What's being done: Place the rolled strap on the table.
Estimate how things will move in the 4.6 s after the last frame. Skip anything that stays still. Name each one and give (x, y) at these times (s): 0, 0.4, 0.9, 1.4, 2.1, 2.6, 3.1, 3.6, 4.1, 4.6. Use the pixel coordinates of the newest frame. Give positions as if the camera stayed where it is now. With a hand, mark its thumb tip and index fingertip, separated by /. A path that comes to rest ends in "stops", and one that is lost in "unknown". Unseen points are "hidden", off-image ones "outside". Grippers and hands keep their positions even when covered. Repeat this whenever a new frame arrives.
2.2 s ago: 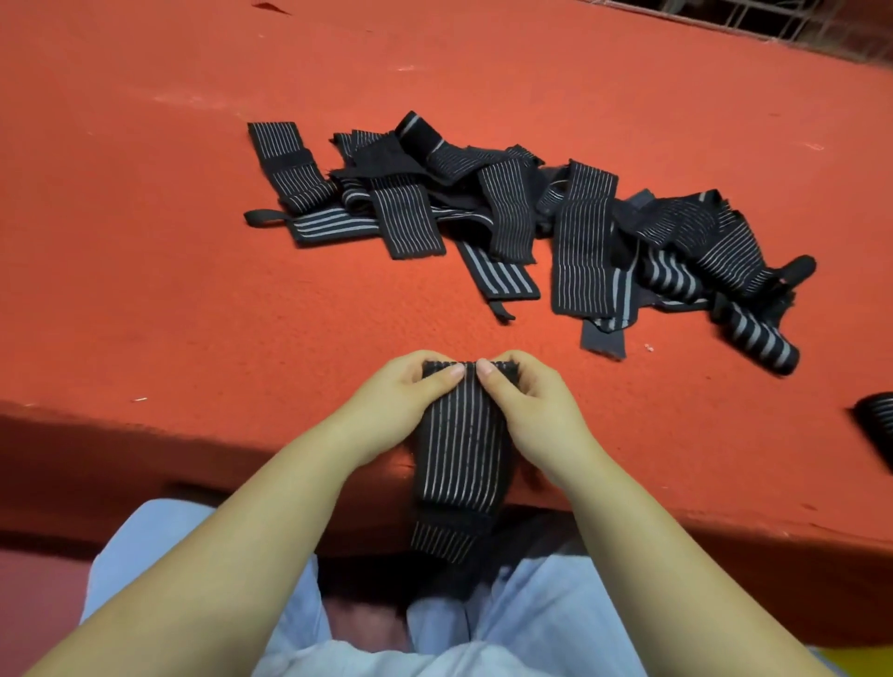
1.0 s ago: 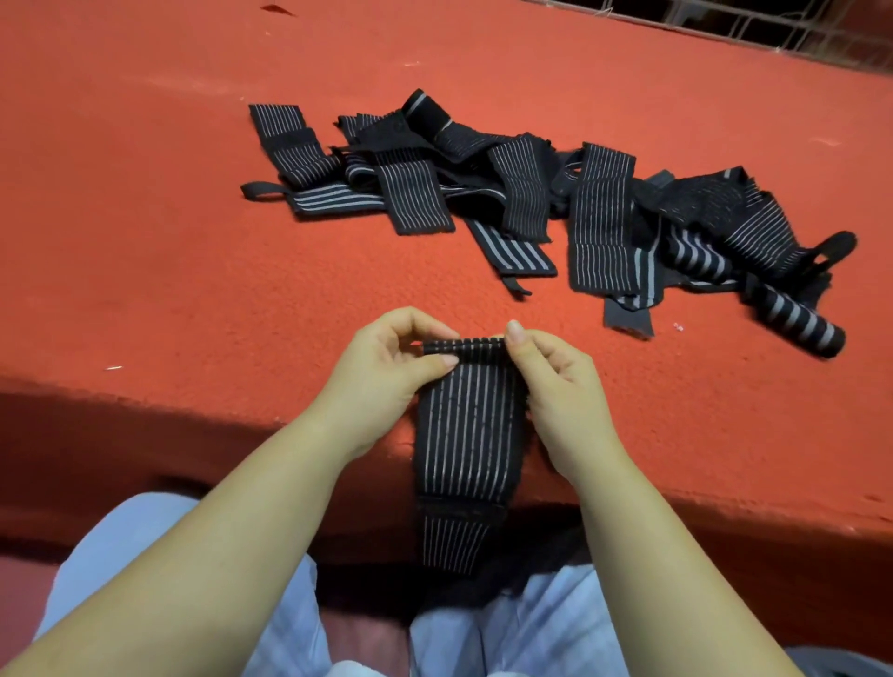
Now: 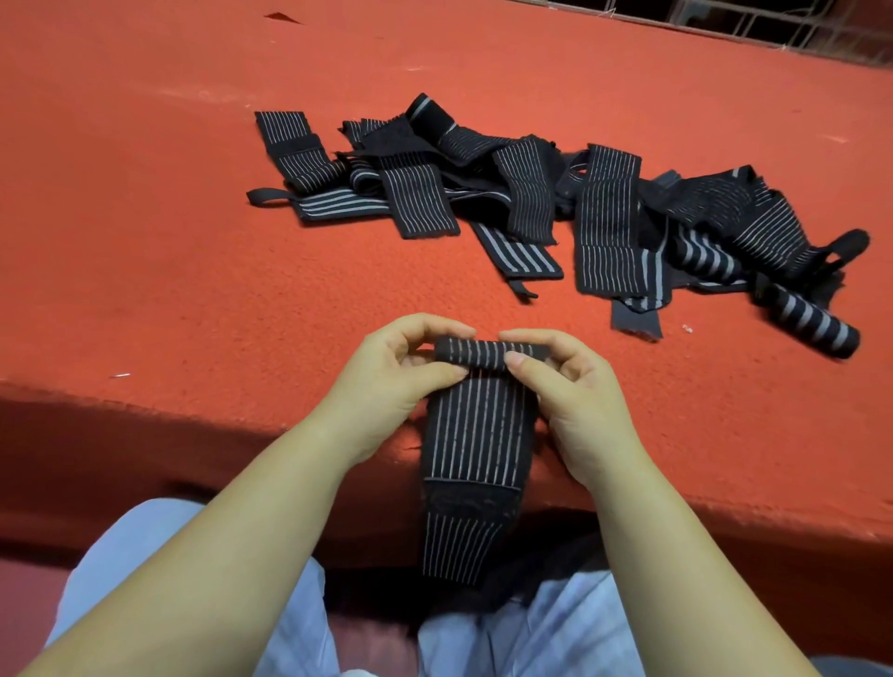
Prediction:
black pinstriped elastic strap: (479, 440) (476, 426) (477, 420) (481, 415) (483, 419) (487, 412) (485, 408) (510, 397) (512, 379) (522, 394)
left hand: (463, 370)/(477, 338) (450, 353)/(465, 319) (471, 348)/(476, 320) (471, 362)/(474, 321) (473, 366)/(468, 308) (459, 373)/(458, 328) (454, 366)/(462, 302) (521, 342)/(513, 311) (508, 286)/(515, 312) (518, 335)/(527, 311)
right hand: (502, 358)/(495, 343) (514, 334)/(489, 351) (507, 359)/(508, 324) (509, 358)/(516, 324) (511, 345)/(515, 318) (500, 331)/(499, 330) (500, 330)/(486, 334) (541, 324)/(510, 313) (537, 326)/(527, 296) (536, 333)/(514, 326)

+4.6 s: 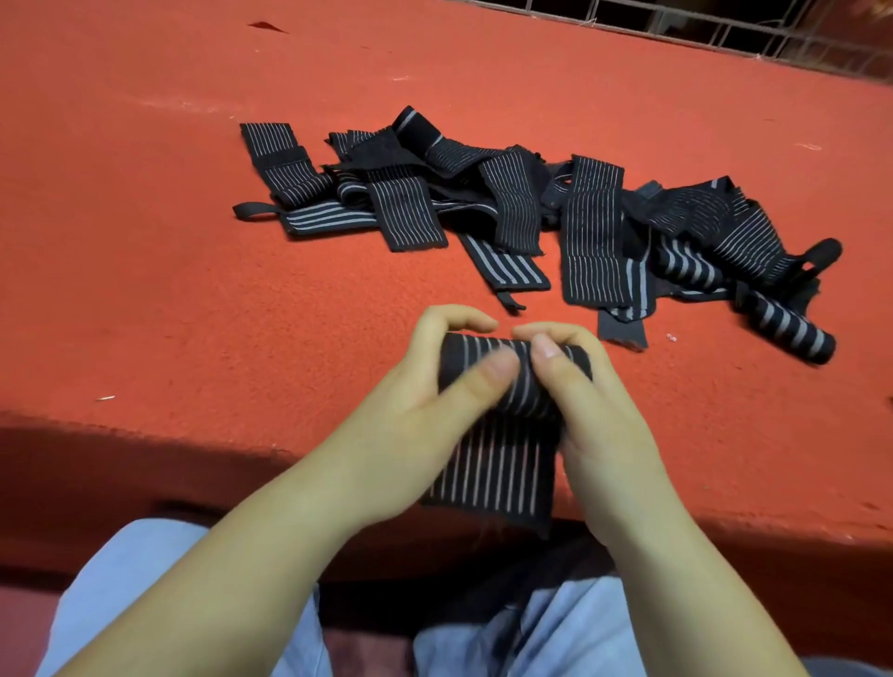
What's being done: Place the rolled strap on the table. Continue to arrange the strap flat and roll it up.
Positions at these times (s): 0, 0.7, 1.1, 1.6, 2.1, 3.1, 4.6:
black pinstriped elastic strap: (511, 412) (501, 392) (499, 392) (518, 408) (486, 366) (582, 298) outside
left hand: (506, 357)/(515, 329) (500, 323)/(494, 360) (495, 336)/(504, 359) (515, 368)/(512, 369) (503, 375)/(490, 341) (561, 309)/(557, 291) outside
right hand: (524, 351)/(502, 342) (523, 358)/(508, 348) (501, 386)/(512, 357) (546, 357)/(530, 389) (523, 342)/(464, 360) (560, 274)/(568, 304) outside

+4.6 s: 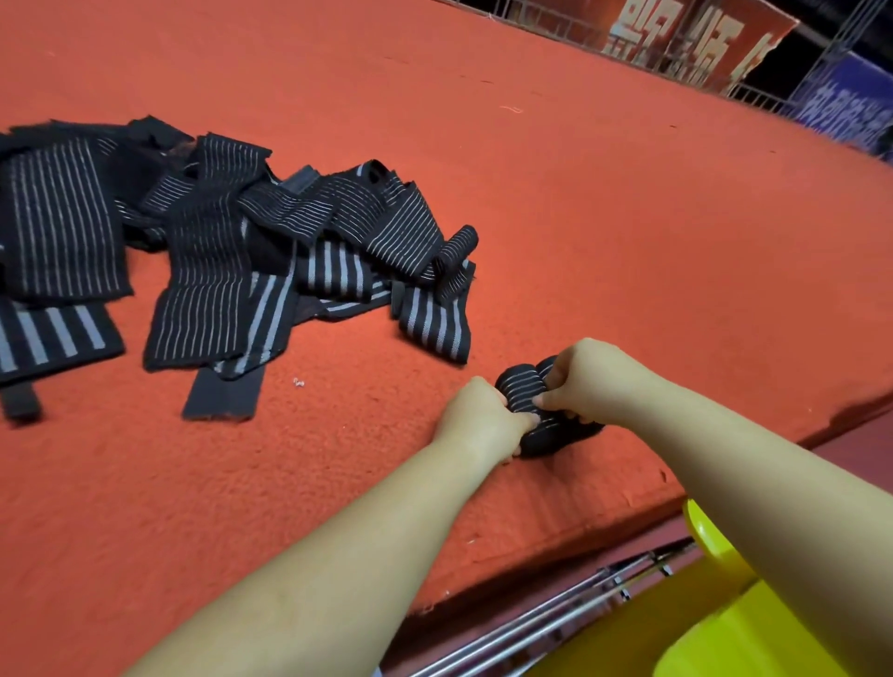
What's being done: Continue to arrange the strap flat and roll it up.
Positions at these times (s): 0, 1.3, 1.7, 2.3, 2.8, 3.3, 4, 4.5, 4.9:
black pinstriped elastic strap: (526, 402) (508, 403) stops
black pinstriped strap with end tab: (207, 258) (209, 253) (156, 244) (73, 353) (29, 424) (35, 506) (191, 512) (164, 529) (161, 564)
left hand: (535, 415)/(512, 411) (154, 333)/(155, 332) (110, 282)/(126, 284) outside outside outside (69, 558)/(32, 516) (34, 488)/(8, 465) outside
right hand: (533, 397)/(553, 397) (199, 319)/(230, 305) (66, 343)/(81, 351) outside outside outside/(32, 546) (242, 516)/(296, 491) (191, 445)/(222, 434) (30, 324)/(90, 283)

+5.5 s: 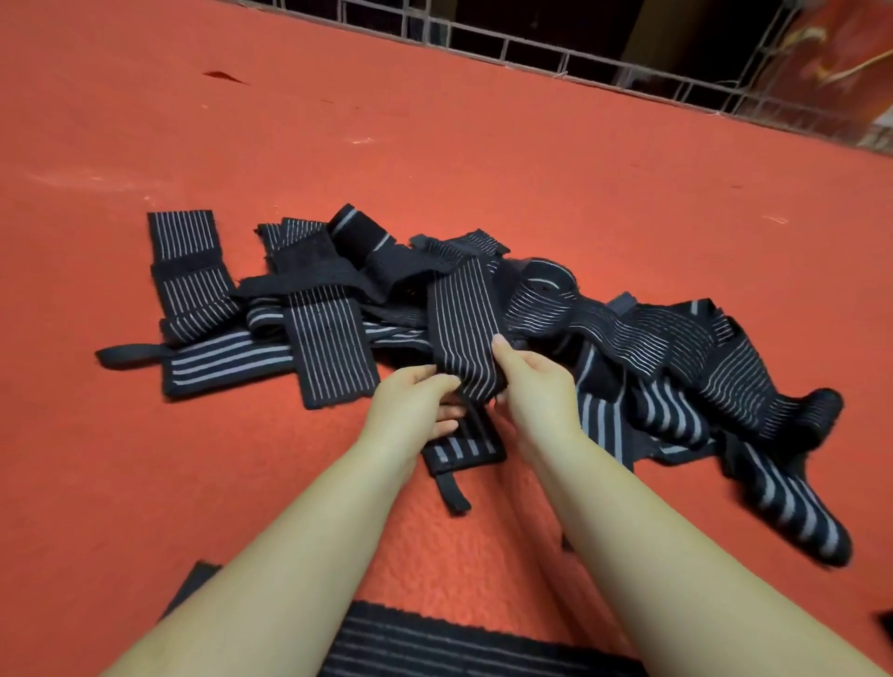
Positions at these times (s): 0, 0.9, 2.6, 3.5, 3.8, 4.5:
black pinstriped strap with velcro patch: (466, 328) (538, 576) (308, 632) outside outside outside
left hand: (455, 374)/(460, 371) (512, 503)/(544, 512) outside/(223, 614) (169, 641)/outside (165, 629)/outside (169, 630)/(119, 658)
right hand: (493, 337)/(487, 374) (577, 484)/(565, 483) outside/(283, 663) (244, 612)/(282, 637) (236, 598)/(272, 614) (262, 662)/(292, 634)

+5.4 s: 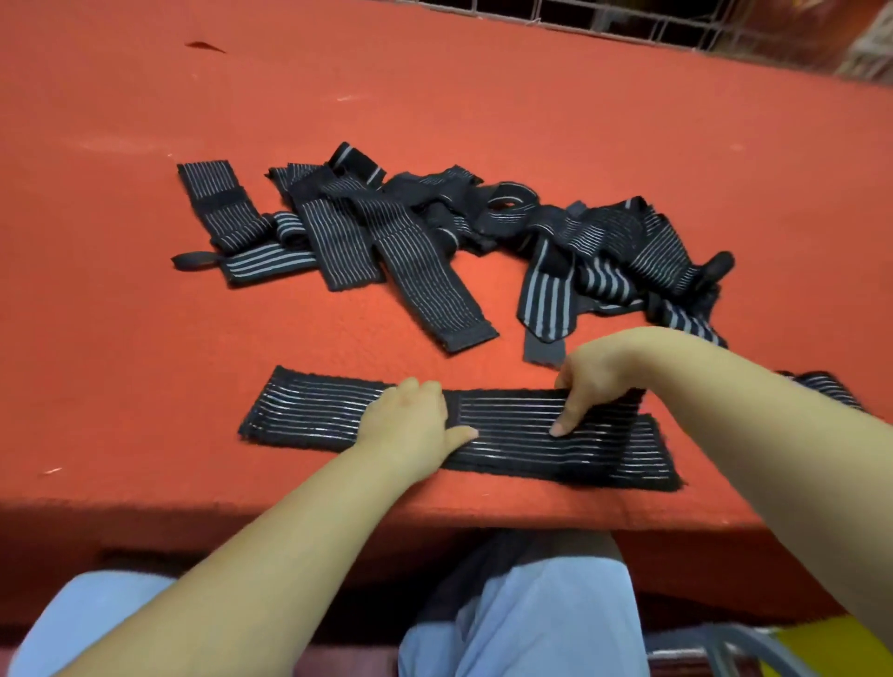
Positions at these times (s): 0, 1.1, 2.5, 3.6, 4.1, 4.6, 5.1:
black pinstriped strap with end tab: (481, 461) (443, 539) (288, 576) (305, 533) (308, 532) (304, 533) (305, 525)
black pinstriped strap with velcro patch: (467, 422) (432, 499) (334, 524) (342, 497) (345, 495) (345, 497) (346, 485)
left hand: (475, 427)/(434, 412) (317, 362)/(312, 371) (332, 418)/(339, 403) (329, 412)/(347, 391) (341, 418)/(349, 384) (339, 429)/(340, 395) (328, 427)/(333, 402)
right hand: (551, 435)/(567, 421) (397, 468)/(436, 468) (362, 395)/(351, 422) (364, 424)/(355, 407) (367, 426)/(360, 401) (369, 421)/(360, 402) (366, 417)/(359, 403)

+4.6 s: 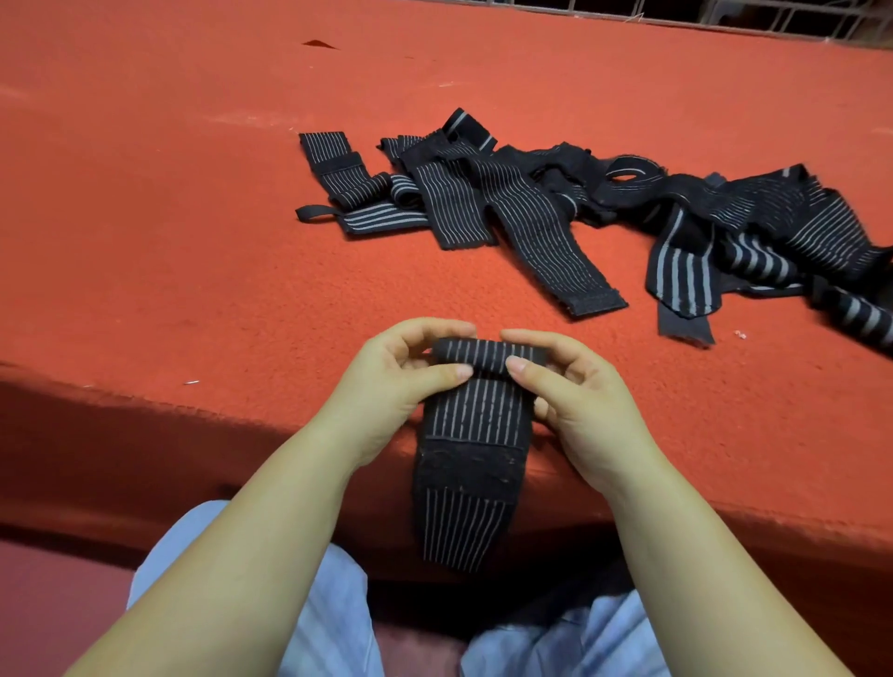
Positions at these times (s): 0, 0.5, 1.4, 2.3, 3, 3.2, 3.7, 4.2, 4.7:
black pinstriped strap with end tab: (473, 447) (474, 438) (470, 429) (466, 425) (518, 430) (535, 456) (498, 493) (507, 476) (495, 463)
black pinstriped strap with velcro patch: (473, 444) (474, 432) (471, 420) (469, 415) (513, 409) (528, 410) (503, 478) (509, 461) (496, 456)
left hand: (470, 369)/(478, 330) (454, 370)/(470, 338) (469, 352)/(472, 313) (468, 357)/(474, 317) (540, 388)/(506, 338) (546, 421)/(544, 367) (541, 415)/(521, 400) (493, 383)/(531, 396) (501, 384)/(526, 415)
right hand: (502, 366)/(496, 342) (504, 358)/(494, 344) (501, 378)/(503, 328) (505, 366)/(498, 334) (569, 315)/(507, 371) (559, 347)/(518, 398) (541, 381)/(502, 411) (538, 400)/(530, 410) (517, 428)/(518, 394)

